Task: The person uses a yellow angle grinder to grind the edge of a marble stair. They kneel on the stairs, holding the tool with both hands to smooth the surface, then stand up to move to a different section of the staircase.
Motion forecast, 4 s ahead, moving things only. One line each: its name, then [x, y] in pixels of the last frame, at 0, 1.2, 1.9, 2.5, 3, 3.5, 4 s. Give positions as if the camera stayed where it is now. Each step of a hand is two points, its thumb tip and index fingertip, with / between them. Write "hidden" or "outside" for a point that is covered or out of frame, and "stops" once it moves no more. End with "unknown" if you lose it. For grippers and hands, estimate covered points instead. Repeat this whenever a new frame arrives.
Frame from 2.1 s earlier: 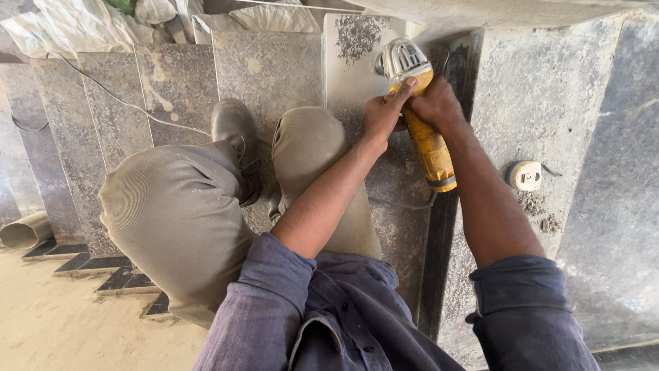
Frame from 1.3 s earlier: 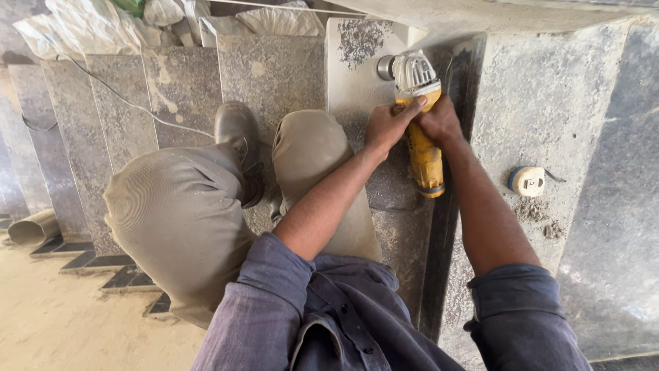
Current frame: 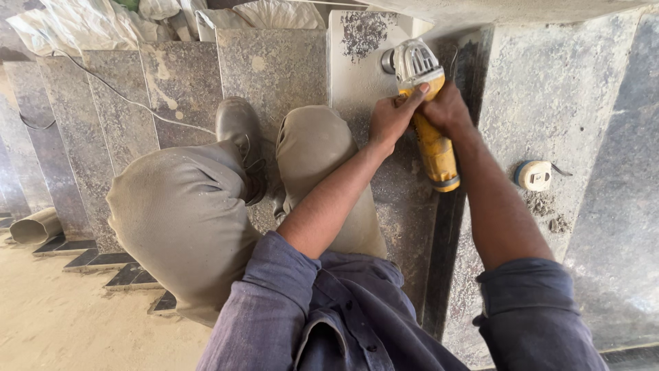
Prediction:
left hand: [423, 92]/[413, 115] [423, 90]/[410, 115] [417, 87]/[411, 109] [421, 91]/[405, 117] [419, 89]/[410, 106] [424, 82]/[418, 99] [421, 80]/[414, 100]
right hand: [413, 100]/[420, 99] [406, 101]/[421, 100] [407, 97]/[415, 96] [408, 102]/[421, 101] [406, 98]/[421, 100] [410, 95]/[429, 81] [406, 92]/[422, 81]

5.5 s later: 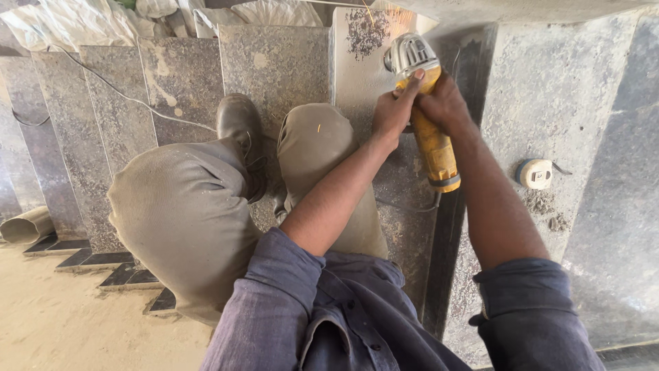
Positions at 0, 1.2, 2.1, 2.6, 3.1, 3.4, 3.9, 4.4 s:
left hand: [419, 78]/[415, 98] [419, 84]/[411, 105] [426, 84]/[419, 104] [432, 87]/[427, 101] [437, 83]/[432, 98] [430, 81]/[423, 98] stops
right hand: [405, 91]/[420, 79] [406, 94]/[424, 76] [410, 96]/[420, 89] [417, 93]/[429, 82] [424, 86]/[433, 88] [419, 89]/[430, 90] [415, 90]/[429, 90] [414, 88]/[426, 89]

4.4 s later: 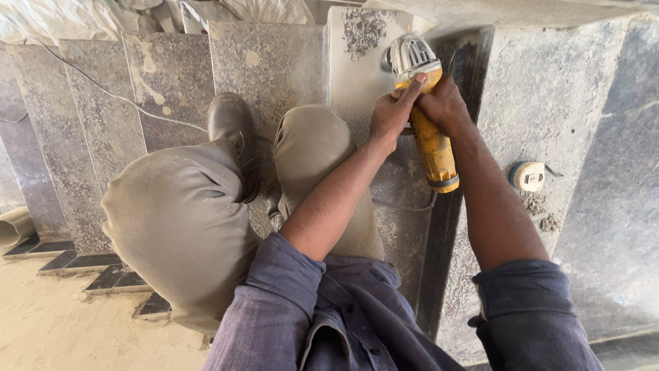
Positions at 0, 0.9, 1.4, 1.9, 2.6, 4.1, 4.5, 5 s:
left hand: [419, 83]/[417, 103] [421, 87]/[414, 109] [419, 81]/[410, 108] [409, 79]/[407, 102] [418, 86]/[409, 112] [416, 84]/[409, 115] [413, 87]/[410, 111] [422, 91]/[414, 110]

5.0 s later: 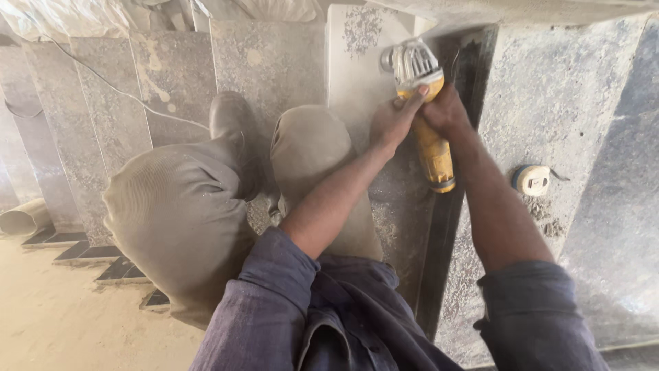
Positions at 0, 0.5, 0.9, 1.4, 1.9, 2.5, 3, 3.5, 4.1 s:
yellow angle grinder: [427, 115] [426, 117] [427, 114] [451, 119] [560, 133] [524, 132] [456, 114] [409, 106] [406, 102]
left hand: [424, 91]/[417, 111] [419, 88]/[412, 115] [424, 85]/[418, 107] [448, 135]/[434, 112] [375, 91]/[367, 61] [356, 64]/[346, 40] [418, 75]/[408, 77] [409, 72]/[396, 72] [402, 68]/[386, 72]
right hand: [405, 100]/[418, 94] [408, 95]/[417, 93] [406, 96]/[418, 93] [445, 110]/[452, 93] [587, 133]/[585, 114] [608, 141]/[585, 107] [448, 89]/[477, 68] [404, 73]/[435, 55] [398, 71]/[429, 51]

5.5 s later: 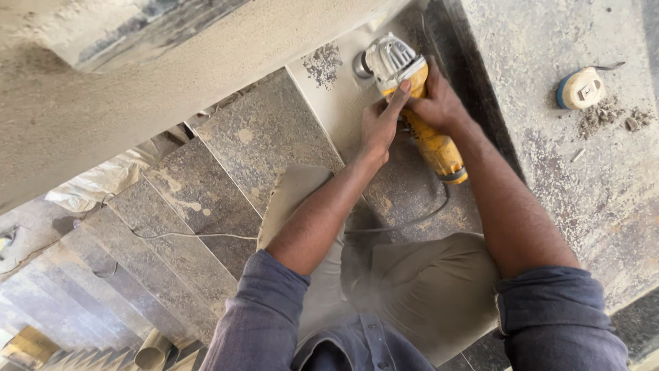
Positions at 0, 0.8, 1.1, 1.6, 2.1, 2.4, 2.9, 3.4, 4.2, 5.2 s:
yellow angle grinder: [418, 107] [411, 109] [409, 106] [408, 107] [411, 106] [413, 98] [430, 108] [473, 142] [528, 265] [541, 286]
left hand: [404, 89]/[399, 93] [390, 93]/[390, 95] [392, 91]/[389, 94] [390, 91]/[387, 96] [393, 93]/[392, 97] [398, 90]/[403, 98] [419, 101]/[418, 106] [447, 164]/[442, 134] outside outside
right hand: [398, 96]/[426, 58] [396, 100]/[413, 65] [394, 97]/[422, 55] [390, 98]/[409, 62] [394, 100]/[411, 62] [400, 99]/[426, 53] [419, 122]/[453, 49] [470, 139]/[497, 103] [583, 261]/[553, 235] [596, 279]/[560, 253]

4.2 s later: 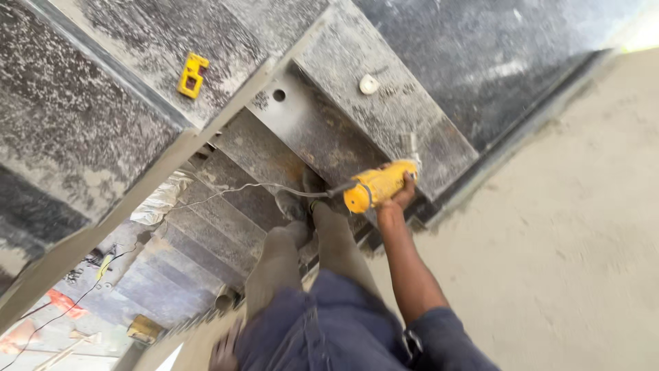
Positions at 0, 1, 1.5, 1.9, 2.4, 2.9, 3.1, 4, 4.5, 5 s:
yellow angle grinder: [383, 183] [382, 193] [408, 188] [429, 177] [428, 106] [429, 83] [426, 87] [427, 105] [432, 103] [430, 115]
left hand: [237, 357]/[238, 320] [245, 336]/[243, 321] [223, 272]/[225, 262] [269, 186]/[268, 171] [328, 180]/[326, 168] [314, 202]/[310, 193] [313, 202]/[309, 192] [306, 208]/[296, 200] [304, 214]/[291, 206] [336, 186]/[324, 172]
right hand: [407, 171]/[394, 161] [403, 179]/[390, 171] [442, 174]/[418, 165] [449, 159]/[438, 155] [422, 96]/[452, 86] [420, 79]/[455, 69] [417, 82]/[447, 78] [418, 98]/[456, 103] [419, 96]/[456, 92] [439, 105]/[435, 99]

